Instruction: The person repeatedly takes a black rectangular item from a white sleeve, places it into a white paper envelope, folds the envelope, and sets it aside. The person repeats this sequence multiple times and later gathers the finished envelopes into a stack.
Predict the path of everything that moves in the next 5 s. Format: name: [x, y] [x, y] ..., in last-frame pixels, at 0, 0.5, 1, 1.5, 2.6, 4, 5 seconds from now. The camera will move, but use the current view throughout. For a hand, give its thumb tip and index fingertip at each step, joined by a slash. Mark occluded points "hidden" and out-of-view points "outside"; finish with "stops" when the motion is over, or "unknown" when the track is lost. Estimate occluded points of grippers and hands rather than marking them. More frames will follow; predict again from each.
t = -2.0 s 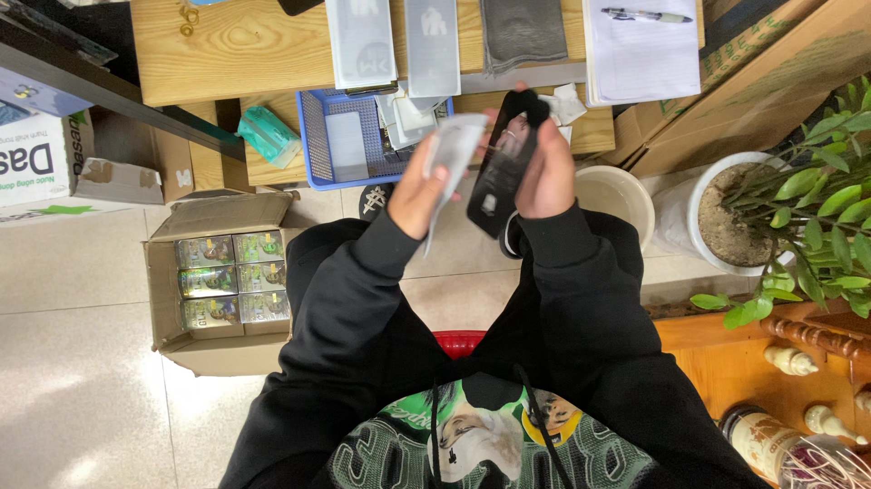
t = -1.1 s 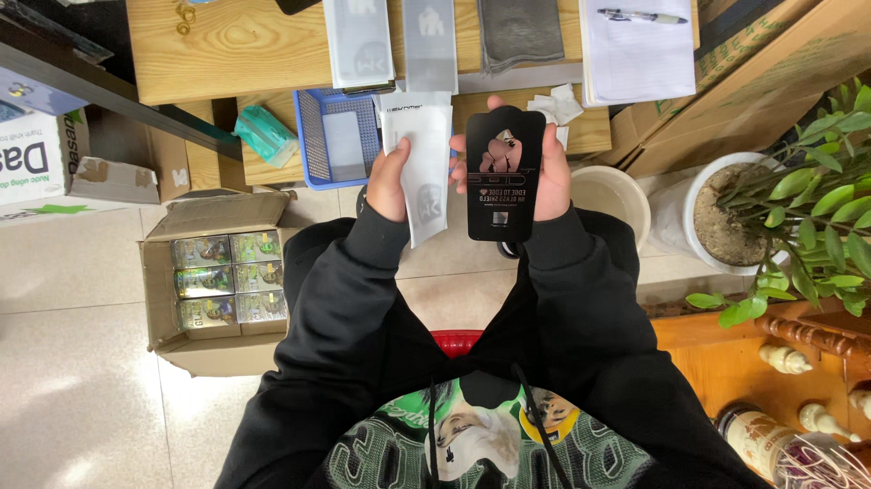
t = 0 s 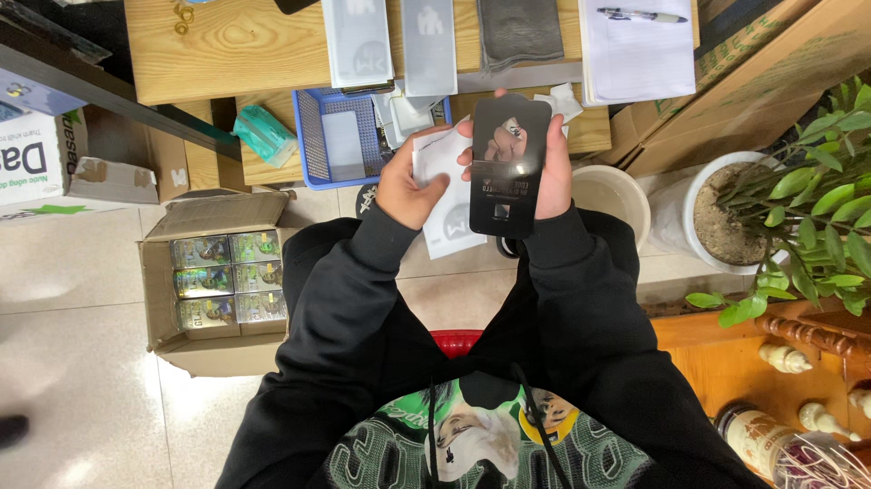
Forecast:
black glass screen protector: [508, 166] [532, 152] [534, 138] [530, 133] [514, 139] hidden hidden
white translucent sleeve: [448, 193] [441, 192] [447, 178] [447, 174] [446, 183] [440, 203] [451, 147]
left hand: [437, 183]/[446, 137] [438, 161]/[442, 156] [441, 172]/[449, 158] [443, 178]/[456, 165] [459, 181]/[463, 173] [444, 163]/[440, 152] [435, 157]/[403, 130]
right hand: [562, 122]/[498, 104] [594, 117]/[542, 80] [603, 115]/[593, 75] [593, 110]/[590, 82] [567, 112]/[581, 91] [452, 182]/[446, 152] [472, 148]/[496, 146]

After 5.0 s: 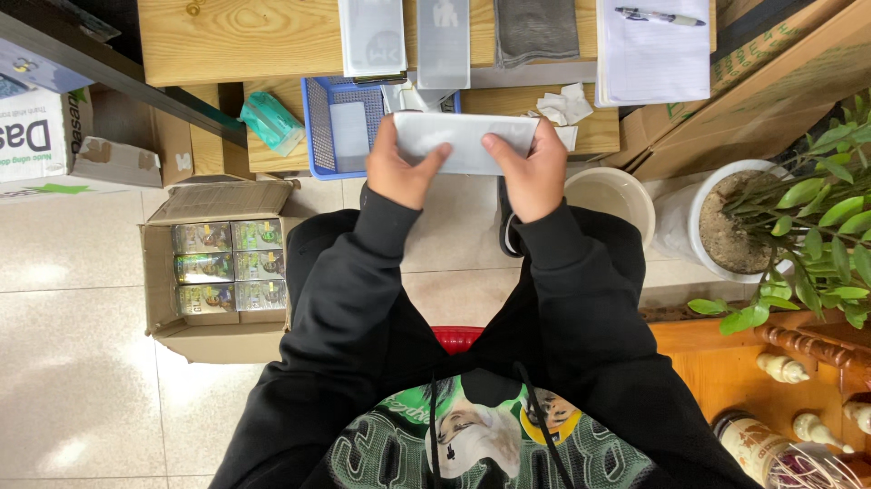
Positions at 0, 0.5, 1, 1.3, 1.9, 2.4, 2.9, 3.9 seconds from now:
white translucent sleeve: [464, 143] [464, 141] [464, 138] [461, 135] [465, 135] [470, 141] [457, 133] [423, 97]
left hand: [447, 152]/[416, 123] [456, 153]/[415, 133] [422, 139]/[410, 123] [418, 137]/[404, 117] [446, 154]/[426, 137] [458, 157]/[420, 141] [424, 137]/[410, 125] [420, 114]/[414, 104]
right hand: [486, 144]/[510, 143] [465, 152]/[518, 133] [501, 138]/[513, 130] [501, 142]/[528, 103] [501, 136]/[522, 138] [471, 154]/[526, 126] [499, 142]/[511, 135] [451, 171]/[446, 160]

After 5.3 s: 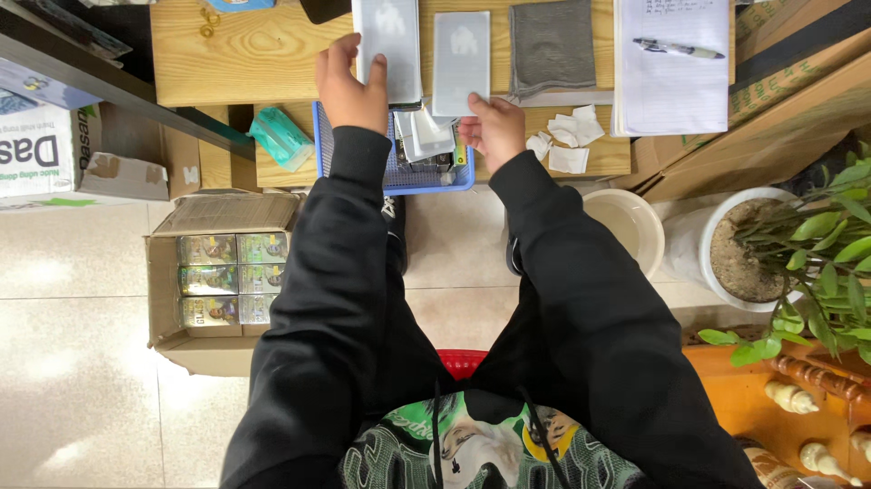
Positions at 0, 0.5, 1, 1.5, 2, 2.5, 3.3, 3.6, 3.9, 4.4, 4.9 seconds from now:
white translucent sleeve: [461, 64] [432, 118] [448, 164] [457, 187] [512, 226] [521, 248] [502, 251] [496, 244] [493, 222] [465, 198] [447, 180]
black glass screen protector: hidden hidden [446, 86] [461, 98] [536, 147] [559, 143] [531, 171] [510, 200] [497, 215] [471, 187] [451, 171]
left hand: [379, 56]/[361, 35] [389, 93]/[466, 76] [391, 136]/[484, 142] [412, 149]/[492, 166] [482, 182]/[549, 201] [506, 225]/[555, 227] [484, 188]/[554, 206] [475, 179]/[546, 196] [466, 163]/[541, 197] [440, 153]/[500, 153] [415, 138]/[467, 122]
right hand: [467, 93]/[469, 107] [455, 175]/[454, 183] [437, 204]/[451, 215] [511, 158]/[500, 156] [554, 141]/[555, 148] [599, 111]/[543, 86] [574, 118]/[533, 88] [539, 163]/[497, 126] [556, 141]/[505, 118] [505, 183]/[498, 113] [470, 217]/[442, 159]

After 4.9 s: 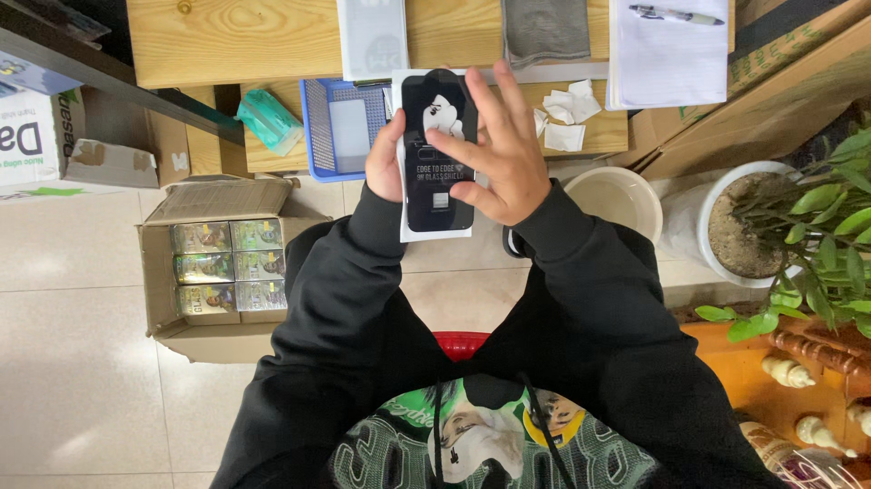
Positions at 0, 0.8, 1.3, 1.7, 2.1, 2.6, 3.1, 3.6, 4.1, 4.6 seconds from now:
white translucent sleeve: [434, 159] [433, 159] [436, 157] [415, 149] [434, 170] [436, 175] [437, 168] [439, 152] [415, 131] [388, 129]
black glass screen protector: [440, 151] [438, 152] [441, 150] [419, 134] [450, 158] [457, 168] [454, 157] [446, 145] [410, 125] [380, 113]
left hand: [402, 116]/[455, 99] [404, 115]/[452, 104] [408, 113]/[465, 113] [373, 98]/[446, 91] [418, 117]/[448, 107] [444, 130]/[475, 111] [424, 122]/[454, 102] [403, 104]/[446, 86] [368, 87]/[409, 78] [331, 84]/[404, 69]
right hand: [458, 197]/[429, 137] [450, 216]/[414, 158] [470, 205]/[454, 128] [429, 251]/[387, 202] [456, 210]/[419, 149] [468, 182]/[462, 100] [489, 154]/[489, 75] [499, 140]/[486, 74] [467, 183]/[440, 125] [460, 212]/[421, 166]

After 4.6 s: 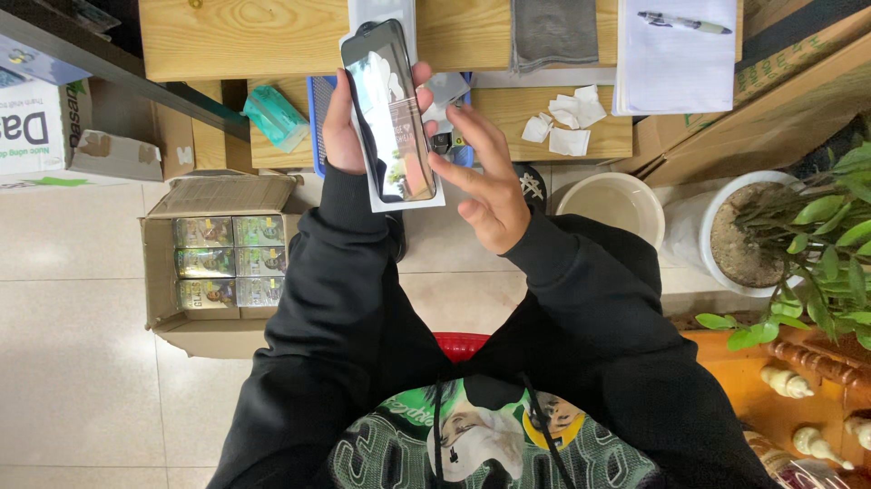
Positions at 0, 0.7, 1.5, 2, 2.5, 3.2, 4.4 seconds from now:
white translucent sleeve: [396, 128] [386, 130] [422, 149] [400, 147] [428, 158] [462, 170] [439, 135]
black glass screen protector: [389, 111] [377, 105] [415, 118] [400, 115] [448, 137] [482, 173] [500, 113]
left hand: [341, 81]/[414, 68] [313, 82]/[389, 58] [354, 89]/[388, 63] [341, 80]/[374, 50] [423, 103]/[436, 67] [488, 161]/[485, 97] [421, 127]/[432, 96]
right hand: [468, 211]/[430, 164] [466, 208]/[433, 155] [449, 238]/[416, 184] [455, 241]/[428, 183] [464, 208]/[430, 160] [517, 146]/[482, 96] [523, 109]/[486, 86]

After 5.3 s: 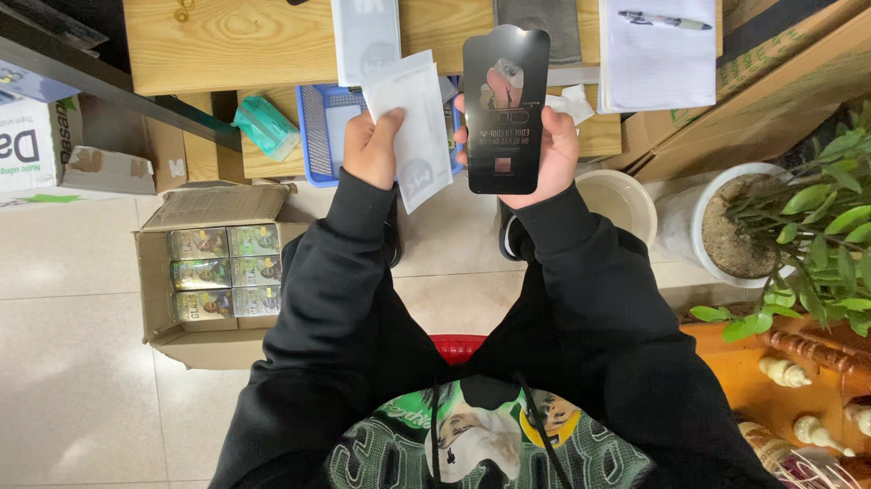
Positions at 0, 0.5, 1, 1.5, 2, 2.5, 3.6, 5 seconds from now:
white translucent sleeve: [412, 132] [417, 132] [423, 132] [423, 131] [433, 141] [420, 133] [410, 122] [409, 123]
black glass screen protector: [505, 110] [507, 109] [509, 115] [507, 116] [471, 110] [453, 130] [450, 118] [451, 123]
left hand: [398, 117]/[412, 126] [405, 118]/[398, 148] [413, 118]/[415, 138] [418, 117]/[420, 133] [429, 124]/[433, 122] [402, 107]/[418, 104] [373, 94]/[386, 76] [372, 99]/[394, 82]
right hand: [546, 117]/[490, 85] [550, 108]/[493, 85] [555, 116]/[495, 87] [552, 116]/[494, 90] [457, 147]/[493, 82] [445, 168]/[454, 103] [461, 143]/[503, 118] [464, 150]/[532, 150]

